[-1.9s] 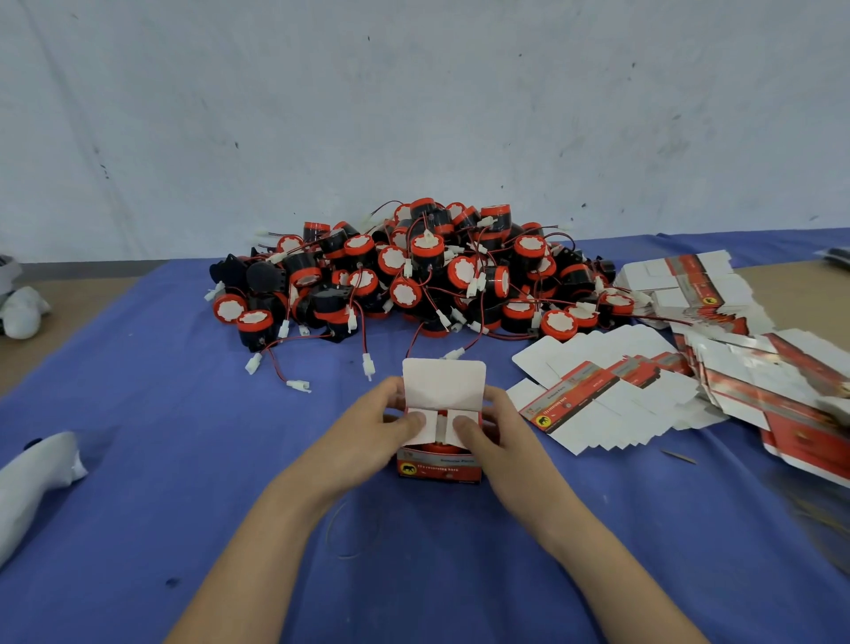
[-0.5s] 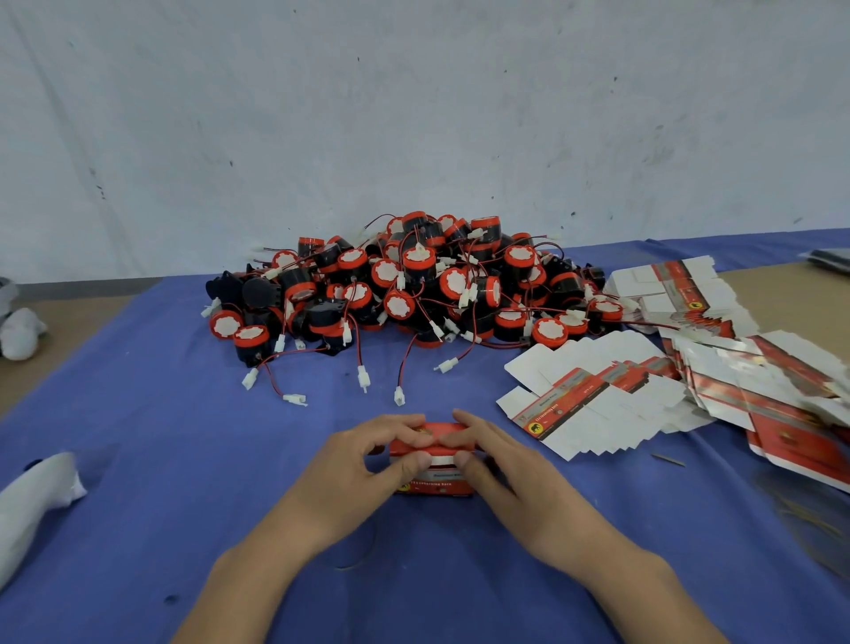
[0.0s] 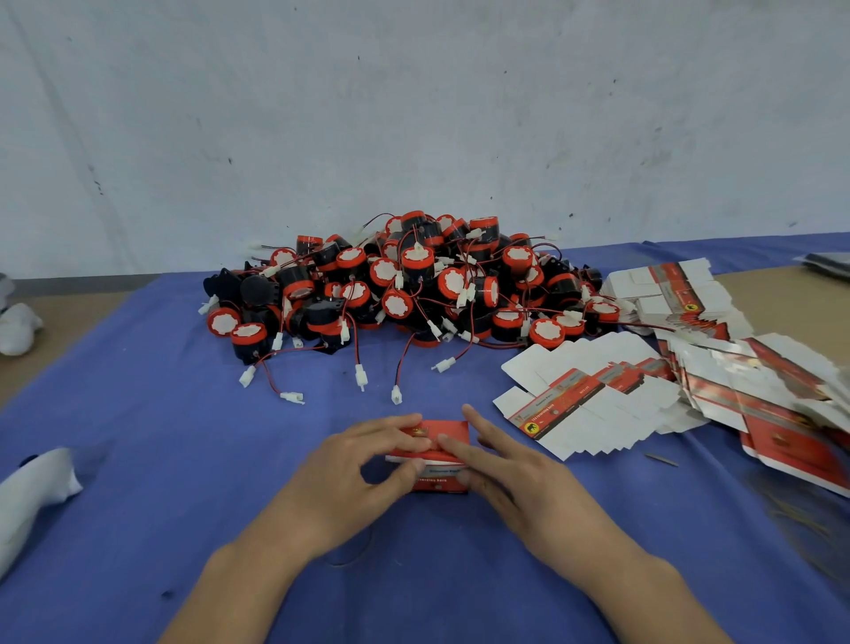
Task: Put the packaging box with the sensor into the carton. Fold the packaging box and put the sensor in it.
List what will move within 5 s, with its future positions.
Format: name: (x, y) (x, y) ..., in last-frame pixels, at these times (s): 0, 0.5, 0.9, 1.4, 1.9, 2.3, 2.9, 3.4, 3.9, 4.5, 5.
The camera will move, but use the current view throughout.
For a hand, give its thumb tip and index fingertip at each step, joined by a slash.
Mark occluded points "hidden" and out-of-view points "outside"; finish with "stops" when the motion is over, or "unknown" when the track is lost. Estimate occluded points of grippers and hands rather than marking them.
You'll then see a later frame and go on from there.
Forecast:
red and white packaging box: (432, 455) (437, 450) (444, 447) (443, 447) (446, 446) (419, 435) outside hidden hidden hidden hidden
left hand: (419, 464)/(436, 444) (411, 460)/(421, 431) (411, 462)/(414, 446) (430, 475)/(430, 445) (432, 426)/(439, 412) (382, 400)/(413, 417) outside unknown
right hand: (457, 477)/(433, 434) (469, 471)/(443, 428) (474, 468)/(448, 438) (469, 469)/(445, 446) (471, 422)/(455, 414) (441, 395)/(429, 419) outside outside (548, 456)/(535, 427) (547, 335)/(537, 318) (579, 362)/(575, 344)

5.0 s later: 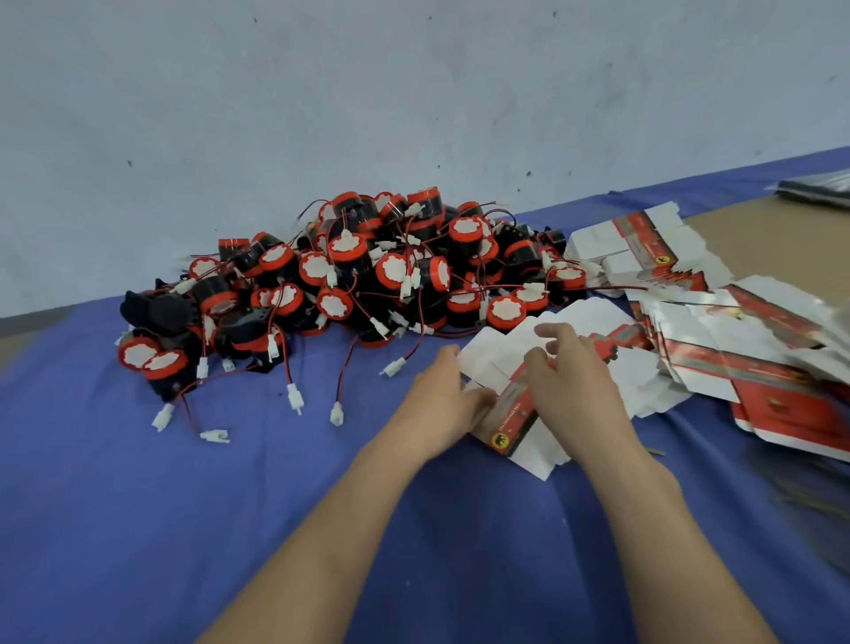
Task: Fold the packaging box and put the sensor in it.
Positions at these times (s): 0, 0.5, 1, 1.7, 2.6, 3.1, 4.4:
red and white packaging box: (518, 405) (396, 377) (359, 411) (312, 421) (305, 466) (304, 481) (329, 450)
left hand: (494, 385)/(475, 364) (355, 375)/(314, 334) (410, 460)/(361, 349) (421, 456)/(340, 328) (329, 398)/(354, 348) (283, 383)/(349, 359) (332, 388)/(399, 386)
right hand: (538, 347)/(533, 324) (434, 348)/(428, 326) (410, 396)/(397, 349) (440, 331)/(364, 330) (337, 388)/(322, 377) (372, 412)/(339, 381) (380, 408)/(372, 337)

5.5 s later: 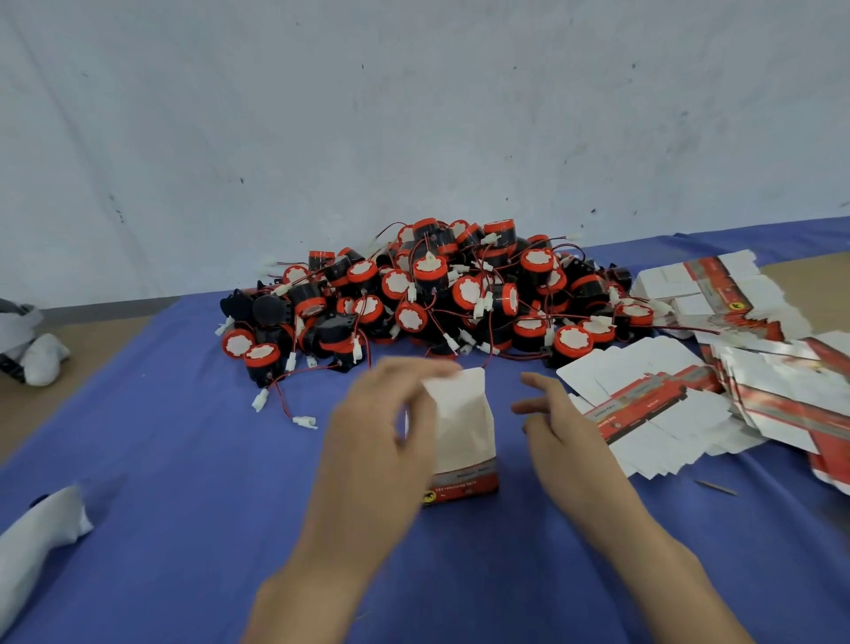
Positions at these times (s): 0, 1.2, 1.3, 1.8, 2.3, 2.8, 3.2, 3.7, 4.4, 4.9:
red and white packaging box: (458, 451) (458, 451) (458, 451) (458, 451) (458, 451) (458, 451) (458, 451) (458, 451) (464, 432) (472, 421)
red and black wired sensor: (412, 319) (431, 363) (384, 332) (413, 378) (467, 403) (501, 357) (526, 336) (515, 339) (403, 354) (446, 371)
left hand: (419, 387)/(463, 372) (309, 260)/(335, 230) (288, 265)/(310, 233) (335, 279)/(368, 245) (464, 301)/(511, 284) (434, 327)/(451, 316) (487, 342)/(511, 337) (480, 335)/(512, 337) (382, 333)/(375, 330) (433, 341)/(418, 336)
right hand: (535, 416)/(517, 373) (501, 364)/(491, 320) (504, 357)/(489, 321) (473, 373)/(496, 317) (448, 405)/(442, 365) (536, 333)/(487, 333) (554, 328)/(547, 313) (498, 352)/(523, 313) (463, 428)/(483, 377) (426, 449)/(518, 358)

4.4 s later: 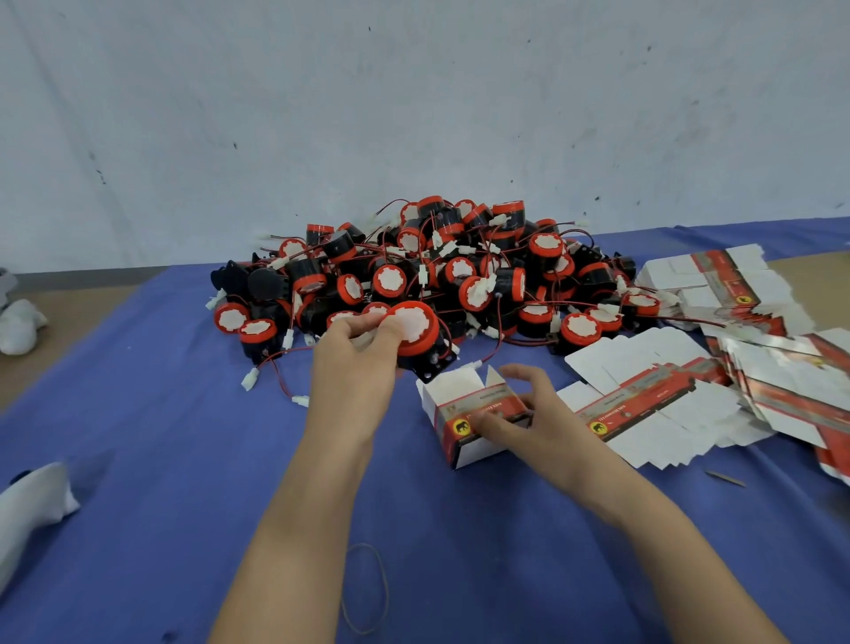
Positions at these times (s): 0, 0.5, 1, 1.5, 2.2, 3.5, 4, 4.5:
red and white packaging box: (474, 417) (486, 406) (479, 408) (485, 410) (476, 429) (478, 424) (482, 431) (482, 439)
red and black wired sensor: (417, 335) (463, 354) (477, 410) (476, 418) (475, 420) (478, 420) (479, 423) hidden
left hand: (396, 311)/(388, 308) (451, 322)/(436, 316) (439, 382)/(440, 394) (442, 388)/(440, 406) (453, 430)/(465, 416) (440, 410)/(438, 441) (441, 388)/(443, 368) (440, 409)/(469, 402)
right hand: (475, 413)/(494, 361) (437, 434)/(533, 343) (447, 442)/(480, 375) (450, 441)/(489, 370) (490, 408)/(483, 374) (484, 408)/(485, 381) (520, 380)/(513, 363) (529, 404)/(496, 399)

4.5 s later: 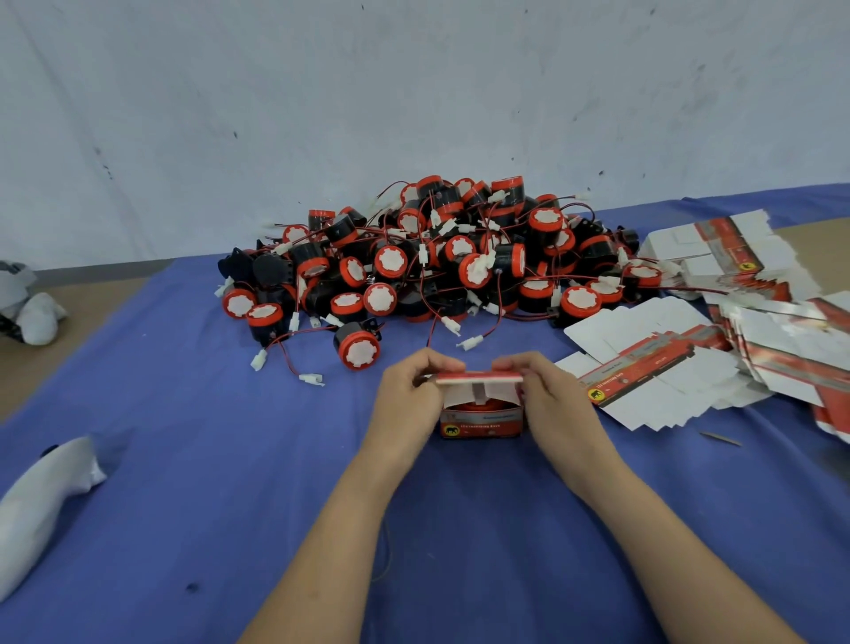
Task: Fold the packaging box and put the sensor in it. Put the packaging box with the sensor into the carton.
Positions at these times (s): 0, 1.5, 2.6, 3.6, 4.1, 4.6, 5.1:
red and white packaging box: (479, 405) (485, 409) (478, 392) outside hidden hidden hidden
left hand: (440, 380)/(467, 371) (486, 406)/(478, 406) (447, 354)/(465, 375) outside unknown
right hand: (527, 373)/(494, 368) (507, 406)/(488, 372) (486, 362)/(478, 360) outside unknown

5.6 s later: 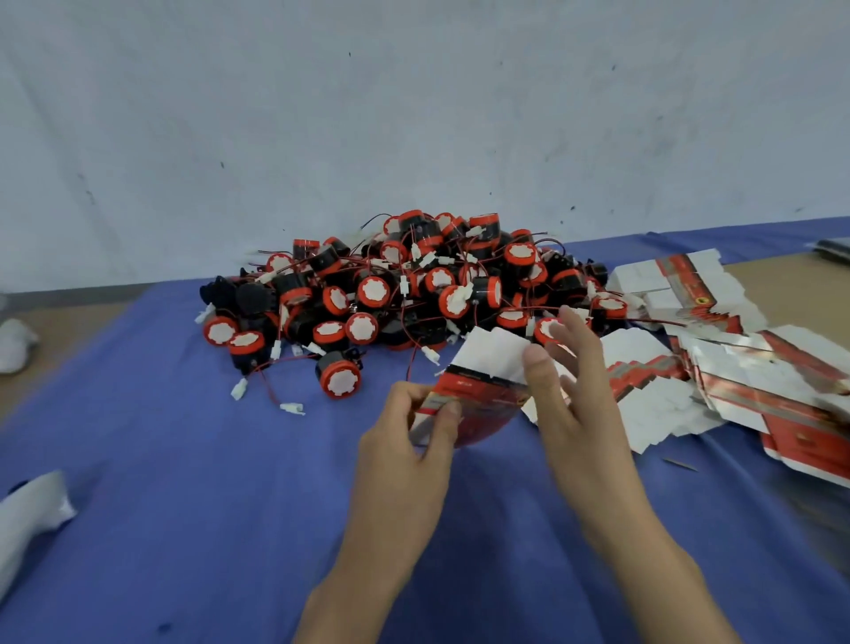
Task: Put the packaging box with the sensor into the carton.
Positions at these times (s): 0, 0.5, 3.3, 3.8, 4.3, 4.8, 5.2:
red and white packaging box: (478, 388) (475, 393) (459, 430) (457, 440) (476, 418) (461, 426) (473, 402)
left hand: (453, 402)/(451, 402) (484, 404)/(484, 371) (450, 370)/(449, 340) (434, 402)/(457, 381) (473, 385)/(476, 371) (461, 403)/(460, 377) (425, 380)/(455, 381)
right hand: (536, 353)/(552, 305) (488, 353)/(518, 316) (483, 401)/(461, 367) (463, 423)/(457, 384) (478, 426)/(472, 381) (432, 431)/(458, 365) (487, 399)/(486, 334)

